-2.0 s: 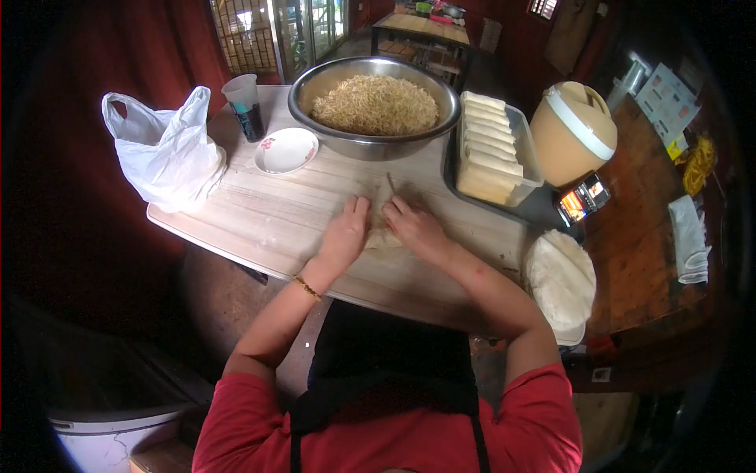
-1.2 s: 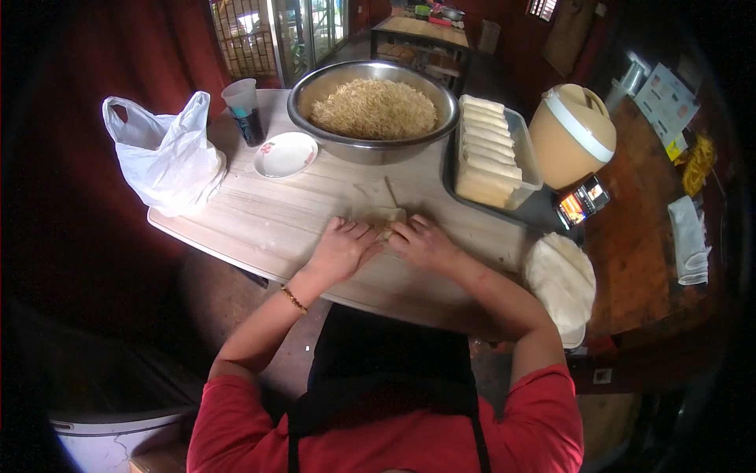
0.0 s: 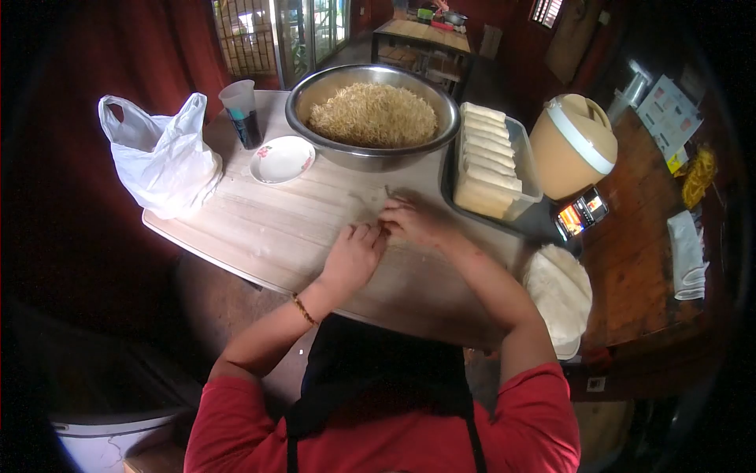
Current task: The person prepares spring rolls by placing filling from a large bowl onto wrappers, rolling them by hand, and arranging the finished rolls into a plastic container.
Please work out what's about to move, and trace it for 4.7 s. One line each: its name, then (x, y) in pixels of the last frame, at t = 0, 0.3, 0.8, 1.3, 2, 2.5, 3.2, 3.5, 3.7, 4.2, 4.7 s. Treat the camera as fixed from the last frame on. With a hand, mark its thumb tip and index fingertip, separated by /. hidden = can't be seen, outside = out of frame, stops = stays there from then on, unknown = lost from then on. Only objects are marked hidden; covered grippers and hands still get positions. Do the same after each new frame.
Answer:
spring roll: (386, 235) (384, 235) (382, 233) (379, 226) (375, 221) (376, 211) (365, 199) (348, 207) (286, 187) (273, 156) (266, 164)
left hand: (376, 249)/(382, 230) (383, 260)/(380, 228) (381, 255)/(378, 225) (367, 231)/(368, 218) (367, 219)/(364, 210) (371, 220)/(363, 194) (271, 226)/(252, 198) (251, 224)/(234, 203) (249, 227)/(235, 207) stops
right hand: (385, 225)/(383, 219) (382, 224)/(379, 212) (389, 248)/(387, 224) (388, 232)/(380, 214) (382, 219)/(384, 209) (383, 222)/(384, 204) (365, 208)/(370, 192) (342, 215)/(350, 198) (284, 197)/(294, 180) (272, 162)/(278, 148) (269, 173)/(274, 157)

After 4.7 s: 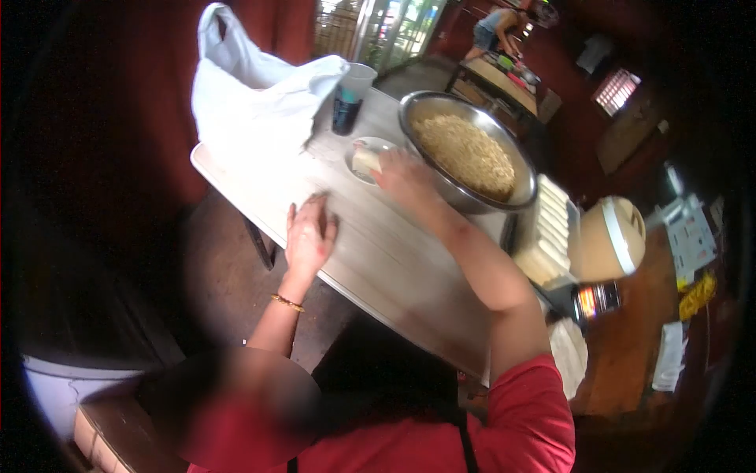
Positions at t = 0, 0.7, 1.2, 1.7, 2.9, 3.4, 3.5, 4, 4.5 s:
spring roll: (374, 162) (450, 320) (455, 333) (455, 320) (451, 343) (463, 320) (463, 315) (465, 296) (553, 306)
left hand: (332, 215)/(325, 194) (445, 320)/(456, 303) (448, 337)/(454, 317) (456, 311)/(456, 289) (458, 330)/(455, 327) (447, 321)/(463, 299) (448, 315)/(464, 290) (465, 239)/(469, 215) (482, 274)/(489, 264)
right hand: (374, 172)/(385, 160) (451, 325)/(459, 316) (446, 352)/(465, 324) (446, 327)/(468, 296) (460, 348)/(463, 336) (481, 310)/(484, 299) (469, 328)/(472, 313) (466, 302)/(465, 282) (530, 313)/(531, 314)

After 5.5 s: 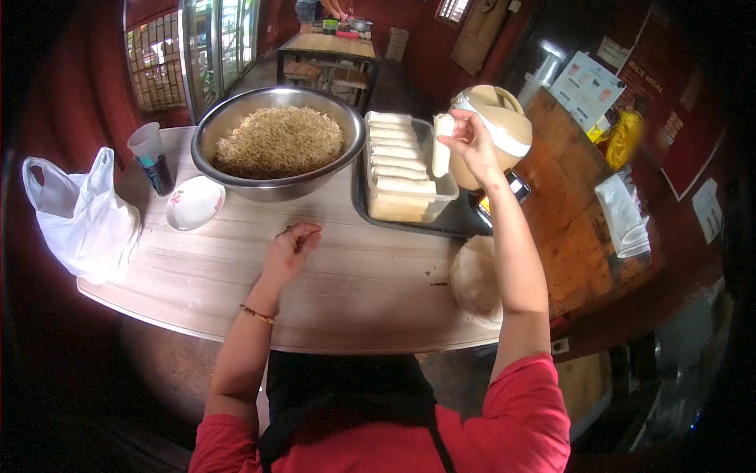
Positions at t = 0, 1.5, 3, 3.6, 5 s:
spring roll: (442, 145) (402, 168) stops
thin round wrapper: (478, 280) (478, 280) (495, 280) (491, 311) (311, 265)
left hand: (315, 234)/(316, 228) (315, 238)/(315, 230) (379, 205)/(378, 173) (431, 292)/(428, 243) (280, 225)/(279, 224)
right hand: (442, 136)/(451, 111) (400, 165)/(379, 155) (502, 290)/(505, 280) (504, 270)/(501, 265) (340, 234)/(340, 214)

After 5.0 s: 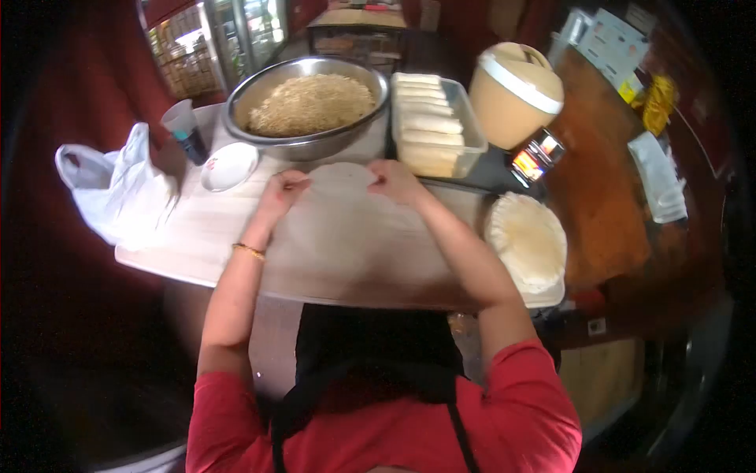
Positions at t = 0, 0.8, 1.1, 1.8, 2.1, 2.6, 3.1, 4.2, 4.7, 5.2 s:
thin round wrapper: (527, 241) (527, 236) (529, 239) (554, 200) (599, 150) (469, 252) (344, 251) stops
left hand: (308, 180)/(308, 180) (452, 239)/(458, 228) (490, 263)/(498, 252) (504, 267)/(521, 253) (499, 267)/(517, 252) (442, 204)/(440, 201) (307, 234)/(301, 235) (301, 175)/(296, 184) (296, 171)/(292, 183) (295, 173)/(293, 182)
right hand: (368, 188)/(368, 170) (522, 256)/(528, 248) (534, 248)/(534, 247) (591, 166)/(591, 165) (610, 116)/(611, 116) (459, 203)/(452, 188) (383, 230)/(381, 215) (318, 126)/(311, 106) (321, 137)/(306, 127) (321, 139)/(308, 131)

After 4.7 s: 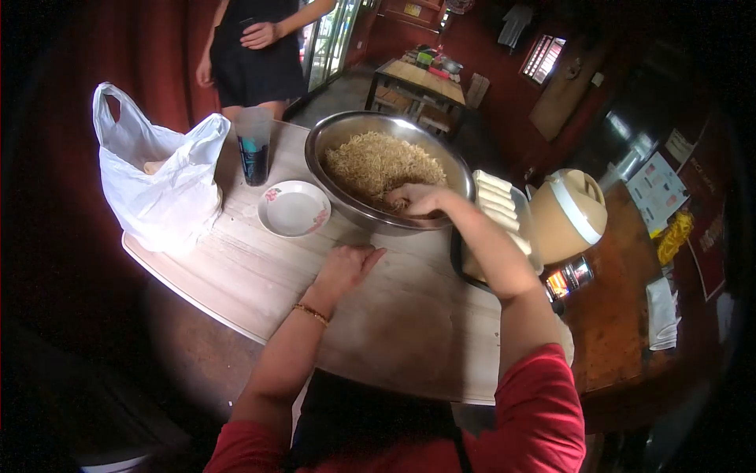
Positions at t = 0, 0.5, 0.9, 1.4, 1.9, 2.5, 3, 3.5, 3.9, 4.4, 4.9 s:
handful of bean sprout filling: (399, 203) (398, 205) (400, 196) (396, 205) (399, 204) (395, 201) (411, 185) (425, 288) (413, 319) (412, 324) (407, 318)
left hand: (382, 250)/(370, 257) (377, 249)/(367, 254) (377, 248)/(368, 252) (378, 247)/(365, 256) (378, 249)/(368, 255) (378, 251)/(367, 256) (377, 246)/(367, 252) (371, 247)/(361, 251) (415, 329)/(415, 285) (406, 328)/(412, 304) (396, 326)/(408, 295)
right hand: (402, 215)/(386, 196) (400, 215)/(386, 201) (404, 207)/(391, 190) (394, 217)/(382, 201) (399, 214)/(389, 204) (400, 211)/(390, 197) (413, 195)/(402, 177) (433, 299)/(417, 282) (413, 330)/(404, 311) (423, 322)/(422, 311) (413, 331)/(411, 299)

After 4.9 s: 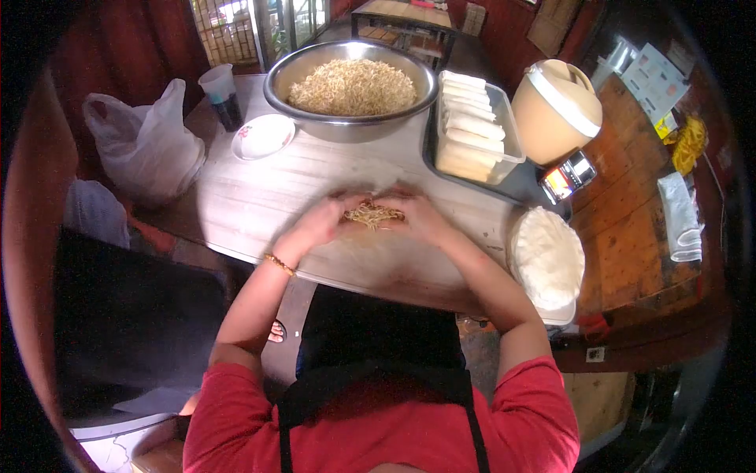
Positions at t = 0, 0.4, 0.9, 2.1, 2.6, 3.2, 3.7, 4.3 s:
left hand: (360, 224)/(369, 191) (347, 214)/(355, 180) (326, 164)/(323, 147) (368, 228)/(377, 197) (365, 230)/(375, 193) (374, 224)/(383, 192) (345, 202)/(344, 182) (327, 180)/(316, 180)
right hand: (382, 229)/(376, 198) (378, 224)/(369, 205) (377, 189)/(374, 182) (402, 226)/(395, 204) (394, 206)/(381, 189) (404, 223)/(394, 195) (416, 194)/(419, 180) (409, 184)/(416, 180)

